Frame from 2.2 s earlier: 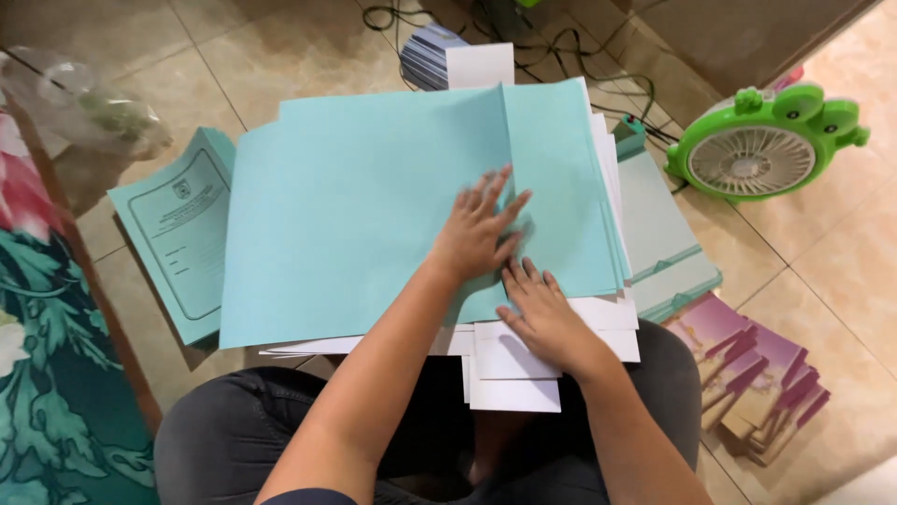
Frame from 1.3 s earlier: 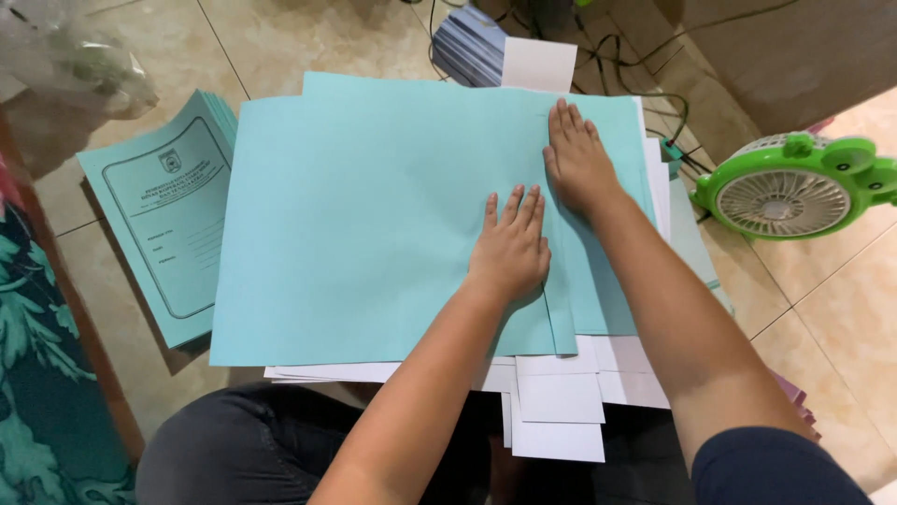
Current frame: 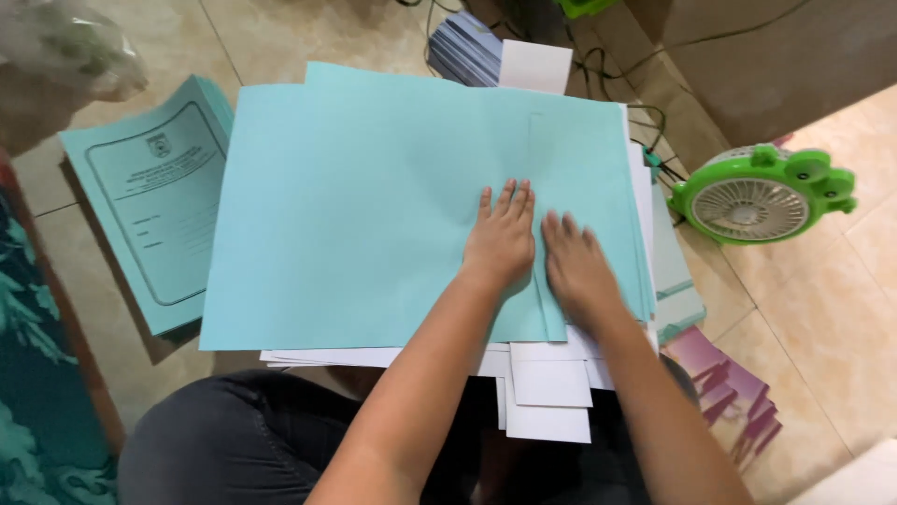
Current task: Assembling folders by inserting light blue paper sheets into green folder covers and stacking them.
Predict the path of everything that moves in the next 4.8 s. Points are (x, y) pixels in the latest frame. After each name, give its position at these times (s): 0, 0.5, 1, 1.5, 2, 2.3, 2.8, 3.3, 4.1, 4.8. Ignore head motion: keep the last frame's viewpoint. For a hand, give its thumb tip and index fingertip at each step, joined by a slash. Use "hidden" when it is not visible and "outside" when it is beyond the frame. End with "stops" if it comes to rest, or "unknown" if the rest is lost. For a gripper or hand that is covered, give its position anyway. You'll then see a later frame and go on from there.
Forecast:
light blue-green printed folder cover: (381, 220) (381, 222) (424, 240) (495, 282) (424, 267) (430, 263) (427, 260) (427, 274) (417, 277) (410, 289)
left hand: (522, 231)/(530, 195) (522, 232)/(531, 198) (556, 229)/(570, 213) (432, 260)/(413, 244) (408, 267)/(389, 217) (405, 268)/(397, 226) (383, 259)/(388, 218) (463, 296)/(463, 259) (413, 270)/(408, 234) (456, 427)/(465, 332)
right hand: (549, 260)/(542, 220) (541, 304)/(553, 290) (591, 321)/(611, 274) (654, 387)/(611, 335) (483, 331)/(499, 285) (463, 226)/(469, 184) (454, 184)/(456, 147) (481, 283)/(479, 241) (468, 269)/(470, 226) (519, 292)/(507, 258)

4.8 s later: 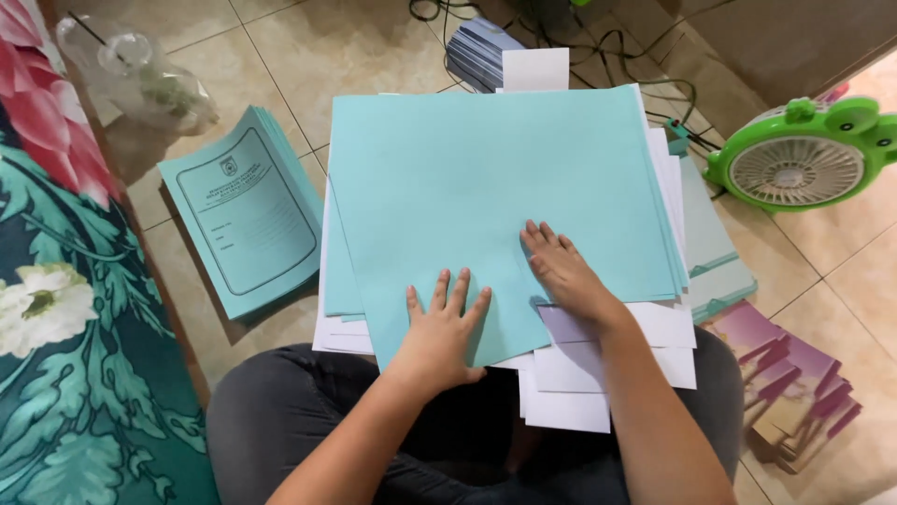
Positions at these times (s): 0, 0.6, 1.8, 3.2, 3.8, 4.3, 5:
light blue-green printed folder cover: (435, 260) (458, 130) (266, 200) (255, 208) stops
light blue-green printed folder cover: (519, 175) (519, 175) (519, 175) (519, 175) (519, 175) (528, 211) (435, 250)
left hand: (479, 375)/(484, 293) (441, 295)/(442, 280) (225, 265)/(217, 262) (514, 296)/(519, 281) (600, 317)/(590, 264) (563, 316)/(580, 310) (592, 257)/(607, 212)
right hand: (532, 255)/(522, 230) (542, 244)/(515, 230) (339, 213)/(335, 186) (665, 264)/(658, 256) (710, 271)/(701, 266) (733, 274)/(684, 287) (585, 304)/(576, 275)

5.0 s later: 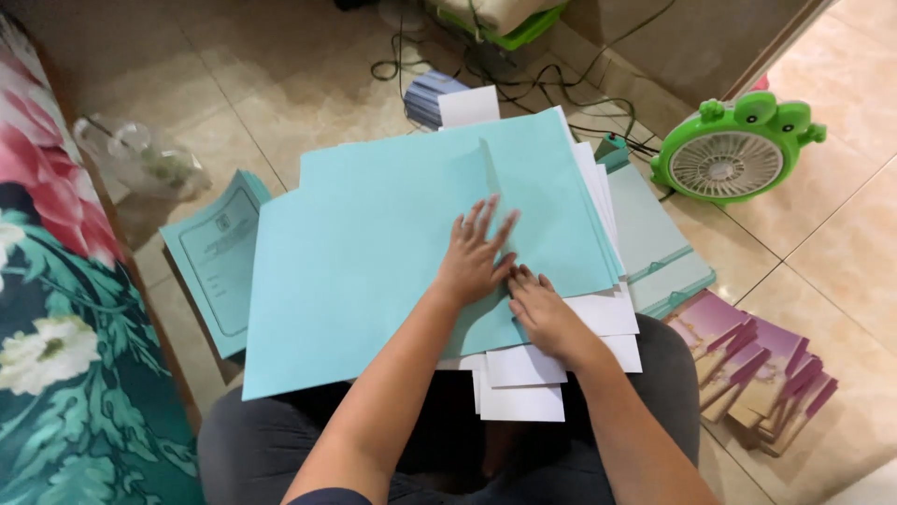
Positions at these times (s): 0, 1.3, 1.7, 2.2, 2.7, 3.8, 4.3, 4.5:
light blue-green printed folder cover: (381, 274) (384, 268) (380, 275) (398, 281) (479, 217) (448, 248) stops
left hand: (514, 256)/(516, 212) (490, 245)/(488, 214) (489, 246)/(487, 216) (506, 247)/(511, 216) (558, 207)/(551, 198) (390, 272)/(369, 250) (411, 275)/(394, 244) (414, 280)/(404, 248)
right hand: (511, 300)/(506, 275) (506, 295)/(507, 256) (510, 318)/(529, 296) (538, 297)/(543, 260) (604, 260)/(578, 252) (521, 284)/(514, 257) (479, 292)/(490, 256) (471, 235)/(480, 201)

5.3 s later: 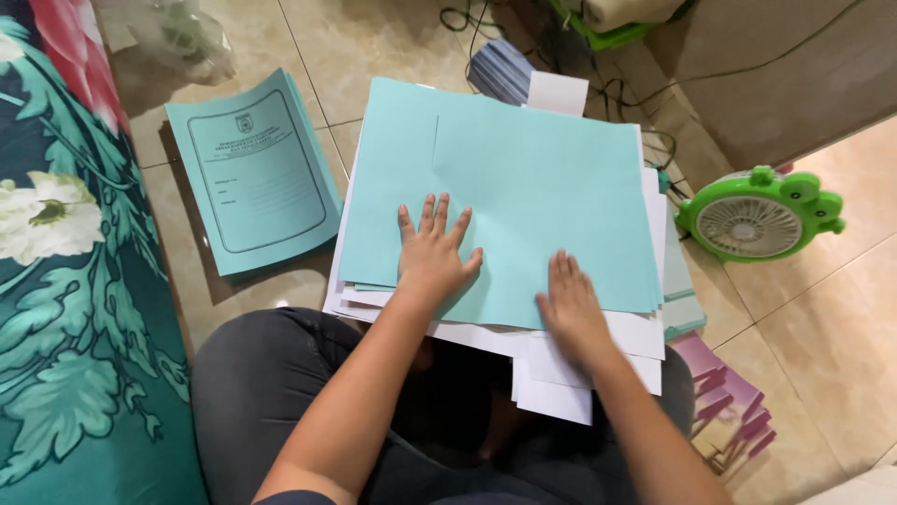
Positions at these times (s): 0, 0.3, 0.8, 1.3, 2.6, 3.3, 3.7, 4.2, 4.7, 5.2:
light blue-green printed folder cover: (493, 224) (496, 221) (502, 211) (546, 152) (280, 169) (260, 180) (257, 171) stops
light blue-green printed folder cover: (603, 210) (603, 210) (603, 210) (603, 210) (603, 210) (603, 210) (603, 210) (603, 210) (530, 218) (468, 242)
left hand: (478, 250)/(467, 214) (476, 250)/(463, 213) (543, 341)/(529, 255) (495, 220)/(480, 190) (231, 231)/(224, 227) (232, 255)/(217, 249) (284, 183)/(290, 178) (555, 314)/(559, 276) (559, 324)/(587, 308) (584, 320)/(578, 303)
right hand: (538, 292)/(552, 258) (539, 320)/(553, 303) (569, 277)/(572, 261) (578, 257)/(583, 238) (343, 200)/(347, 171) (303, 200)/(335, 170) (553, 185)/(542, 166) (687, 280)/(685, 271) (680, 298)/(660, 304) (621, 295)/(624, 270)

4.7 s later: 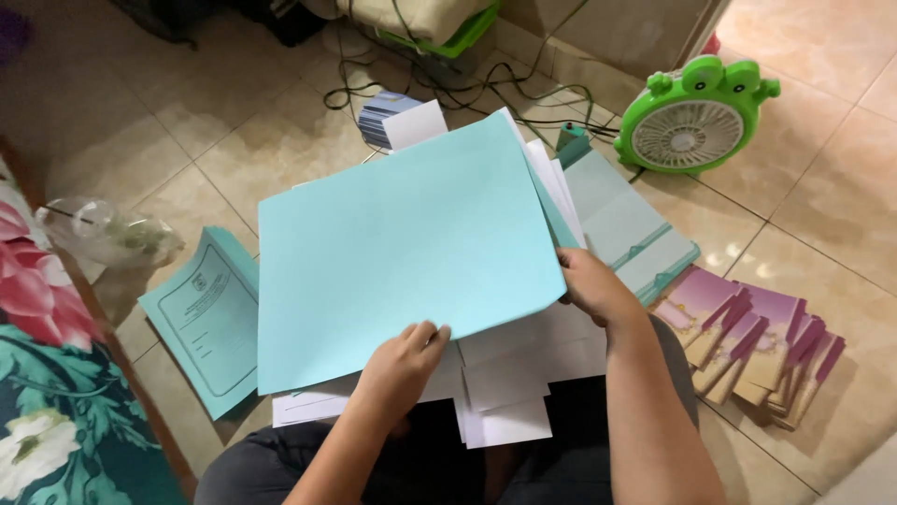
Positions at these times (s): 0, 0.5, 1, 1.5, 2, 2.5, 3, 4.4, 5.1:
light blue-green printed folder cover: (406, 252) (362, 302) (314, 308) (316, 300) (309, 302) (309, 315) (326, 310) (361, 332) (373, 321)
left hand: (430, 354)/(445, 326) (454, 336)/(449, 321) (453, 275)/(454, 247) (439, 266)/(429, 233) (436, 258)/(432, 229) (447, 270)/(431, 236) (445, 263)/(432, 235) (355, 335)/(330, 307) (361, 303)/(328, 282)
right hand: (542, 264)/(533, 276) (497, 286)/(499, 256) (479, 322)/(456, 293) (433, 204)/(427, 176) (460, 288)/(455, 251) (465, 328)/(491, 301) (467, 316)/(487, 278) (419, 353)/(425, 301) (426, 319)/(425, 279)

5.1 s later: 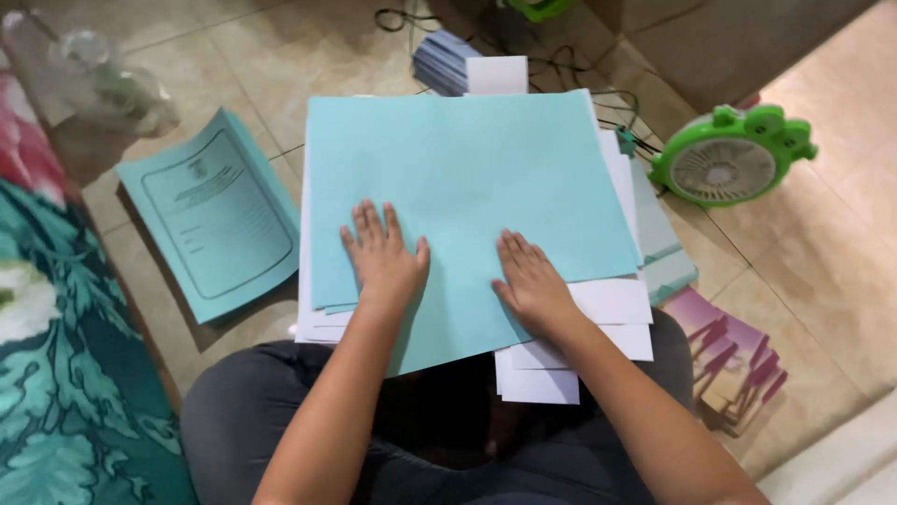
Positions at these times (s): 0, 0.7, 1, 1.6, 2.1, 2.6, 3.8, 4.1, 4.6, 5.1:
light blue-green printed folder cover: (448, 267) (450, 269) (448, 264) (439, 253) (439, 252) (454, 160) (233, 197) (234, 205) (217, 213) (217, 213)
left hand: (422, 243)/(387, 210) (419, 249)/(387, 210) (426, 240)/(393, 203) (416, 240)/(384, 203) (390, 267)/(366, 239) (406, 264)/(416, 274) (206, 265)/(186, 268) (220, 269)/(190, 273) (203, 255)/(170, 248) (518, 274)/(521, 242)
right hand: (494, 281)/(499, 241) (470, 190)/(481, 154) (491, 270)/(502, 226) (505, 301)/(518, 271) (515, 301)/(526, 277) (522, 259)/(496, 242) (298, 211)/(307, 180) (283, 222)/(303, 185) (254, 149)/(264, 143) (620, 248)/(615, 243)

